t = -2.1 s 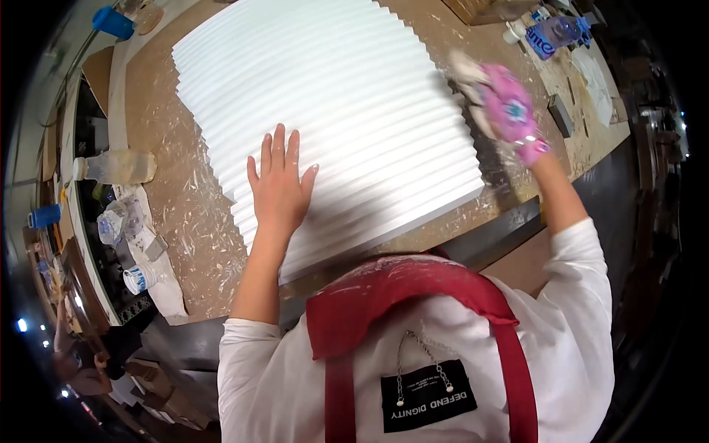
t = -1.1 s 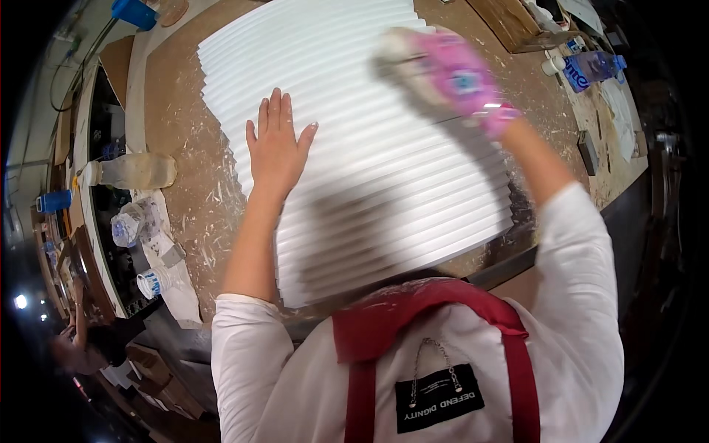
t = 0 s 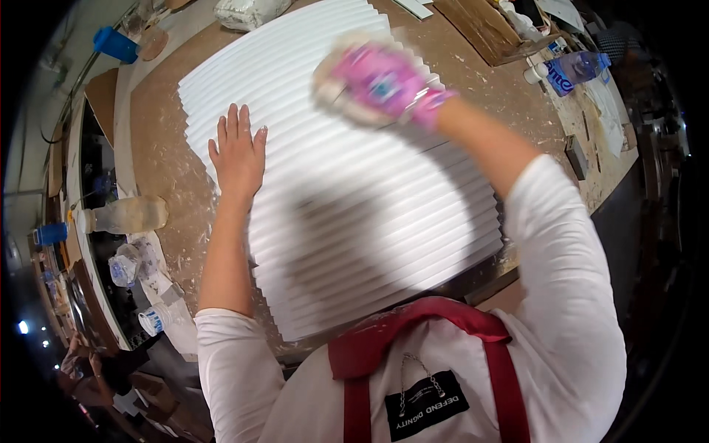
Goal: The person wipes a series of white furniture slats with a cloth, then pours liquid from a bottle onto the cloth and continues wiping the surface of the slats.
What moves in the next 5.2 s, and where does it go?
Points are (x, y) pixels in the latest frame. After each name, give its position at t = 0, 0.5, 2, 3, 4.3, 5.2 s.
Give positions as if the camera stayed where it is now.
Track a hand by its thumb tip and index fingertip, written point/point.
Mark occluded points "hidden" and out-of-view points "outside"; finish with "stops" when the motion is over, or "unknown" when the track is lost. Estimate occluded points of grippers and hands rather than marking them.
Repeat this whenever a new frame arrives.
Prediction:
beige cloth: (341, 86) (323, 105) (306, 53) (325, 20) outside outside
right hand: (361, 79)/(361, 74) (355, 96)/(345, 85) (325, 62)/(313, 44) (333, 26)/(323, 19) outside outside

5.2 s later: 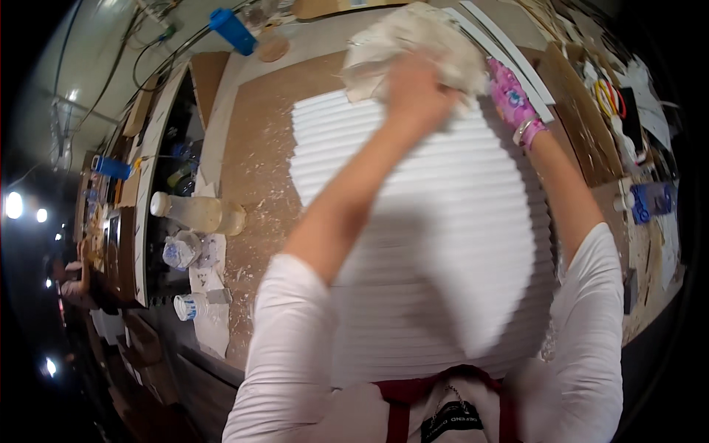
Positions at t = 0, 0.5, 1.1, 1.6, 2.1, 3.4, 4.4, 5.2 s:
beige cloth: (412, 50) (269, 118) (320, 102) (385, 88) (424, 112) (289, 118) (373, 106) (465, 221)
left hand: (451, 86)/(441, 50) (277, 134)/(274, 129) (352, 103)/(343, 85) (397, 105)/(390, 81) (421, 142)/(425, 119) (299, 124)/(293, 106) (370, 130)/(368, 106) (283, 115)/(282, 115)
right hand: (488, 82)/(489, 60) (455, 93)/(457, 72) (464, 93)/(468, 73) stops

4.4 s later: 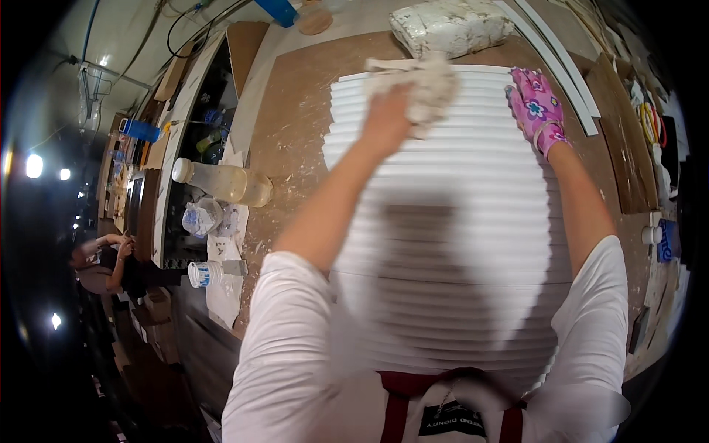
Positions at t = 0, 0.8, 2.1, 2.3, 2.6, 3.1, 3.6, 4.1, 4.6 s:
beige cloth: (419, 91) (496, 222) stops
dark gray sanding block: (638, 329) (638, 329) (638, 329) (638, 335) (625, 399) (388, 253) (411, 98) (371, 61) (363, 54)
left hand: (413, 115)/(414, 89) (323, 88)/(322, 88) (306, 113)/(312, 117) (310, 117)/(316, 119) (334, 105)/(342, 108) (342, 109)/(348, 107) (356, 93)/(354, 84) stops
right hand: (514, 91)/(519, 72) (513, 92)/(518, 74) (636, 332)/(649, 317) (631, 336)/(643, 320) (638, 323)/(657, 302) (509, 258)/(522, 204) (423, 137)/(436, 65) (366, 78)/(342, 52) (358, 70)/(337, 47)

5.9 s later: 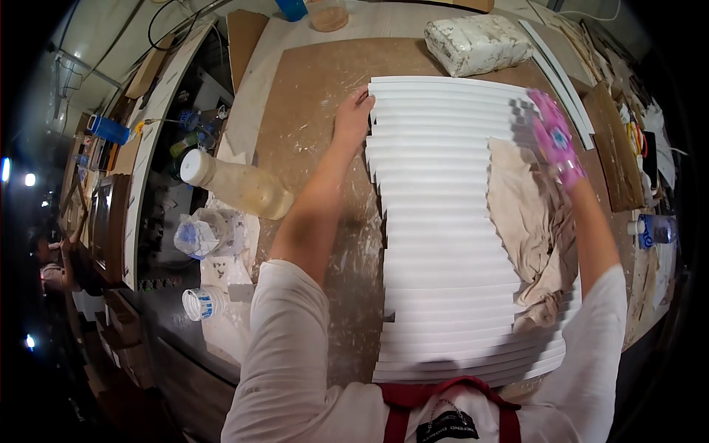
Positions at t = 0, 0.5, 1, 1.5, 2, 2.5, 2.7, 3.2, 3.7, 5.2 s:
dark gray sanding block: (535, 116) (482, 78) hidden hidden hidden hidden hidden hidden hidden hidden
small light gray sanding pad: (240, 292) (240, 292) (240, 292) (247, 289) (254, 285) (353, 82) (364, 82) (354, 80) (354, 81) hidden
left hand: (373, 99)/(371, 89) (374, 100)/(353, 85) (374, 102)/(353, 86) (212, 282)/(216, 286) (257, 298)/(248, 272) (352, 91)/(342, 70) (362, 92)/(356, 73) (351, 89)/(343, 73) (358, 92)/(348, 75) (421, 87)/(409, 79)
right hand: (532, 116)/(533, 92) (477, 75)/(488, 74) (482, 90)/(483, 85) (487, 83)/(483, 77) (478, 83)/(480, 75) (485, 88)/(486, 87) (485, 88)/(488, 82) (485, 89)/(485, 84) (484, 87)/(486, 81) (500, 105)/(501, 84)

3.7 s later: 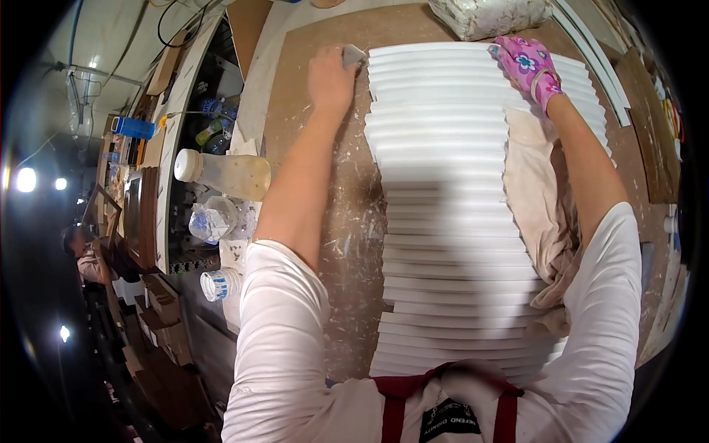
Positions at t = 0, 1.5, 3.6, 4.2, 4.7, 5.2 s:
dark gray sanding block: hidden hidden (626, 166) (503, 76) (436, 74) (450, 68)
left hand: (358, 67)/(346, 50) (426, 54)/(415, 47) (410, 62)/(399, 46) (425, 61)/(414, 46) (418, 59)/(409, 43) (400, 54)/(397, 47)
right hand: (498, 50)/(502, 45) (519, 70)/(519, 47) (627, 190)/(639, 151) (521, 99)/(499, 71) (465, 90)/(451, 58) (474, 84)/(447, 59)

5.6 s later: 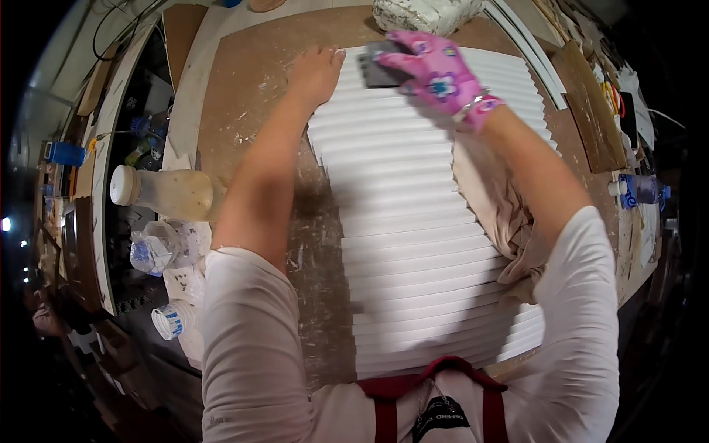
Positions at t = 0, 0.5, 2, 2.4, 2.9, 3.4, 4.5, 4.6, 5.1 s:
beige cloth: (501, 208) (501, 208) (501, 208) (501, 208) (501, 208) (501, 208) (501, 208) (501, 208) (527, 197)
dark gray sanding block: (384, 64) (439, 57) (346, 69) (350, 69) (341, 67) (348, 61) (585, 184) (580, 185) (578, 178)
left hand: (339, 54)/(332, 50) (341, 54)/(335, 49) (330, 49)/(331, 49) (326, 45)/(332, 46) (320, 42)/(329, 46) (309, 53)/(313, 51) (307, 55)/(309, 53) (305, 54)/(308, 52) (307, 56)/(313, 57)
right hand: (411, 79)/(383, 57) (465, 72)/(440, 47) (373, 82)/(350, 60) (382, 79)/(356, 59) (377, 77)/(350, 55) (381, 77)/(352, 53) (589, 188)/(600, 168) (582, 178)/(595, 156) (541, 230)/(553, 200)

